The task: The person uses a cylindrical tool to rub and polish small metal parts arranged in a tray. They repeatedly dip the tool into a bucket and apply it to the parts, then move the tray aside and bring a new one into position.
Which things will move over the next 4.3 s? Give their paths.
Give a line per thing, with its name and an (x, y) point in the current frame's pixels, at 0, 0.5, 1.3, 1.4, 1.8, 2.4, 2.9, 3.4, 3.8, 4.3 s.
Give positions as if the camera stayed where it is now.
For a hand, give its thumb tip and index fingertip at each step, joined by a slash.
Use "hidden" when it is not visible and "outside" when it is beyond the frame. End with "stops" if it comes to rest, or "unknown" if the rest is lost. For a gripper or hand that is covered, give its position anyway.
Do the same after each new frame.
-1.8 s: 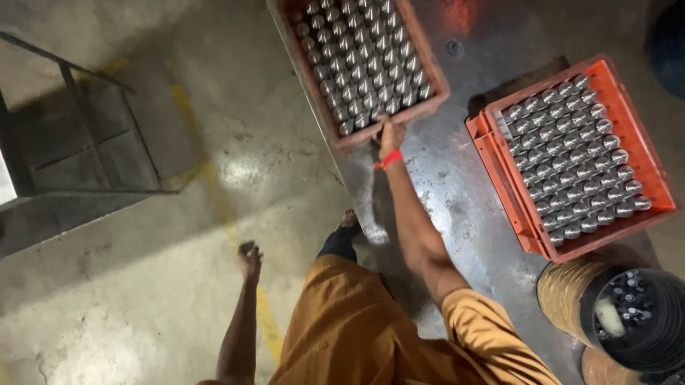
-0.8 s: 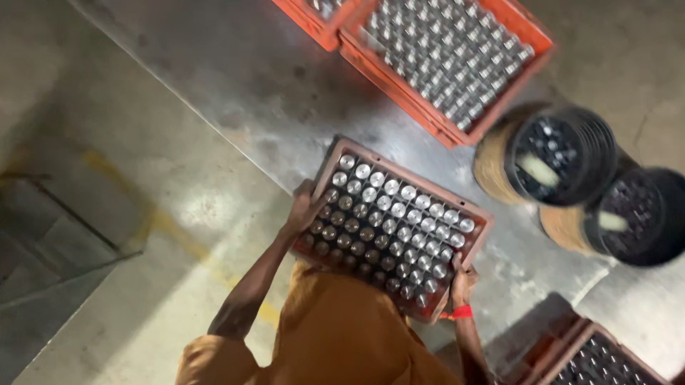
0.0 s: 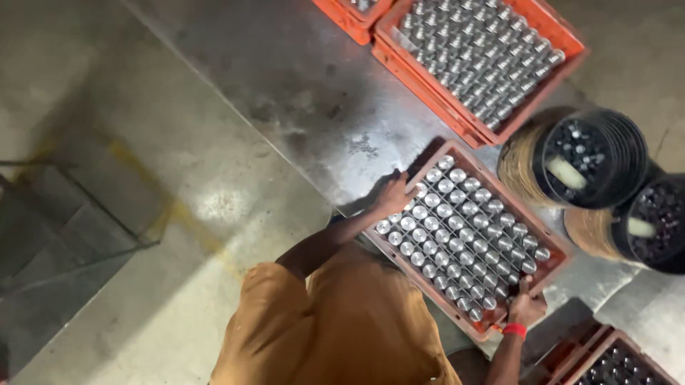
right hand: (529, 269)/(524, 281) (527, 258)/(527, 265) (523, 260)/(523, 264) stops

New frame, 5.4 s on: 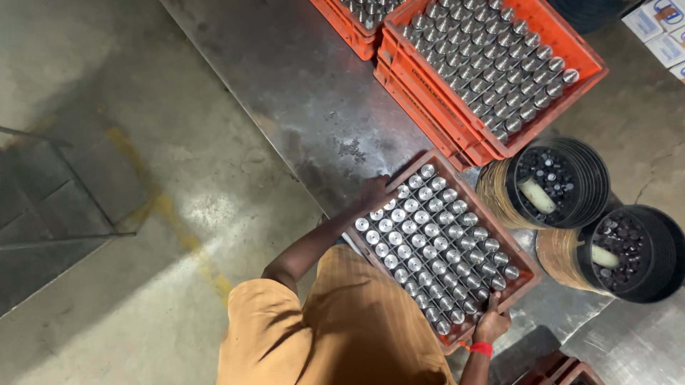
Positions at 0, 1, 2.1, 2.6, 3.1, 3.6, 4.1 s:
left hand: (405, 191)/(394, 181) (406, 193)/(393, 183) (404, 193)/(390, 185) (405, 194)/(392, 185) (407, 195)/(393, 179) (370, 210)/(356, 180) (317, 263)/(315, 255)
right hand: (498, 288)/(496, 294) (499, 292)/(500, 294) (498, 293)/(499, 295) (499, 292)/(499, 296) (497, 290)/(493, 295) (506, 290)/(537, 294) (509, 183)/(512, 178)

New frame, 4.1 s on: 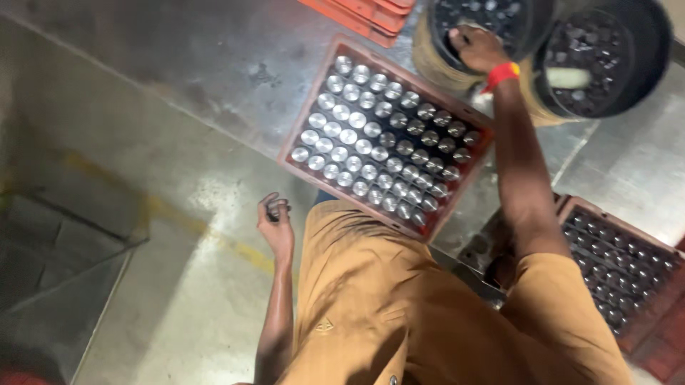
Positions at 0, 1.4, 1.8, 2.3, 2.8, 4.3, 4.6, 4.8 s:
cream cylindrical tool: (471, 27) (490, 12) (490, 12) (490, 12) (490, 12) (492, 4) (489, 4) (490, 18)
left hand: (282, 203)/(277, 195) (253, 106)/(218, 75) (248, 163)/(209, 150) (259, 191)/(230, 188) (261, 196)/(240, 199) (243, 187)/(238, 185) (247, 179)/(241, 173) (251, 176)/(247, 170)
right hand: (447, 27)/(452, 19) (439, 35)/(451, 17) (446, 30)/(459, 14) (461, 13)/(475, 9) outside outside (475, 3)/outside (474, 3)/outside

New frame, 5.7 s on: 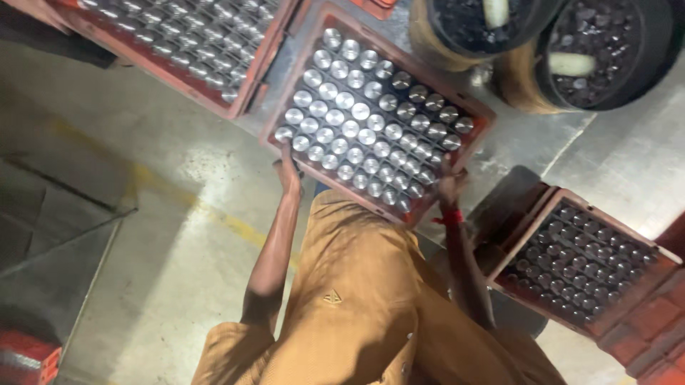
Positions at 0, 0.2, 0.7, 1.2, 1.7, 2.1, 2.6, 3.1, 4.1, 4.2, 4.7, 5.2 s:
brown tray of metal cylinders: (375, 115) (370, 117) (404, 138) (418, 140) (424, 141) (422, 141) (420, 142) stops
orange tray of metal cylinders: hidden hidden hidden hidden hidden hidden (146, 45) (146, 45) outside outside (201, 5) (253, 29)
left hand: (285, 138)/(295, 150) (290, 143)/(289, 142) (333, 172)/(329, 169) (323, 151)/(315, 151) (338, 134)/(335, 123) (344, 139)/(340, 129) (328, 148)/(320, 132) (232, 142)/(226, 132) (132, 33)/(110, 24) (125, 32)/(110, 30) (185, 90)/(183, 88) (234, 106)/(222, 98)
right hand: (447, 148)/(448, 146) (438, 153)/(445, 145) (476, 175)/(472, 180) (504, 158)/(524, 162) (528, 139)/(554, 146) (527, 139)/(550, 142) (525, 137)/(558, 143) (470, 130)/(496, 120) (234, 9)/outside (239, 19)/outside (295, 80)/(306, 69) (342, 93)/(347, 85)

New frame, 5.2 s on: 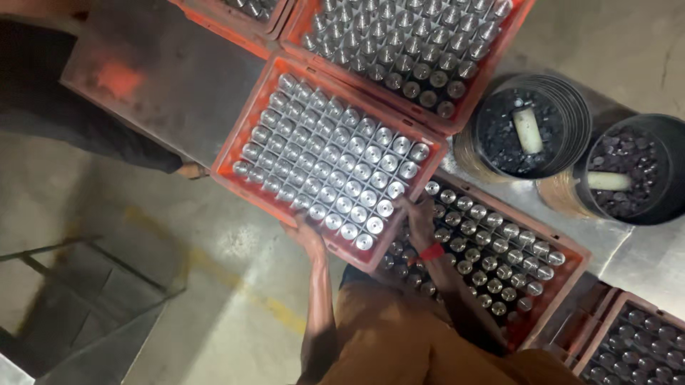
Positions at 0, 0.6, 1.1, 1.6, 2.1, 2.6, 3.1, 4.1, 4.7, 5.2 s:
orange tray of metal cylinders: (330, 160) (329, 145) (327, 169) stops
left hand: (301, 211)/(289, 204) (301, 205)/(289, 203) (333, 217)/(311, 208) (359, 210)/(347, 197) (361, 211)/(350, 199) (362, 214)/(352, 201) (364, 214)/(354, 201) (363, 212)/(353, 199) (363, 214)/(353, 201) (248, 210)/(238, 203)
right hand: (397, 201)/(400, 194) (422, 182)/(423, 178) (555, 246)/(571, 246) (568, 252)/(604, 264) (569, 259)/(609, 267) (571, 256)/(605, 265) (571, 257)/(606, 266) (574, 258)/(605, 265) (572, 258)/(605, 267) (579, 261)/(608, 267)

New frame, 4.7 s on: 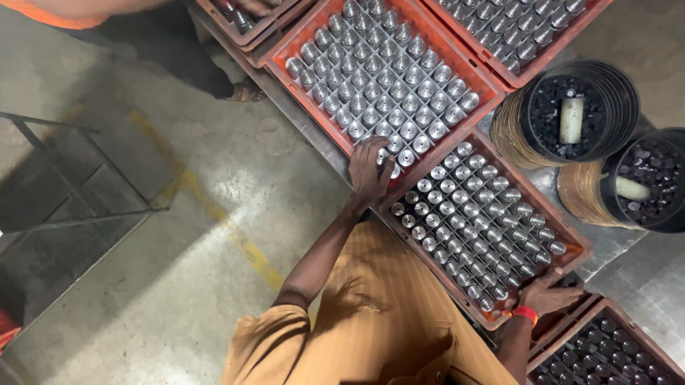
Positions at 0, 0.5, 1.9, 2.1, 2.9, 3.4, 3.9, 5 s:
brown tray of metal cylinders: (482, 228) (482, 228) (481, 229) (482, 230) (485, 224) (485, 224) (476, 219) (496, 245)
left hand: (392, 157)/(387, 141) (283, 120)/(275, 111) (401, 145)/(395, 130) (398, 158)/(390, 137) (376, 187)/(375, 178) (360, 227)/(360, 225) (399, 226)/(387, 222) (368, 238)/(369, 230)
right hand: (565, 259)/(590, 277) (572, 261)/(594, 277) (575, 264)/(599, 281) (575, 265)/(602, 284) (542, 191)/(561, 182) (543, 132)/(545, 126) (500, 183)/(516, 183) unknown

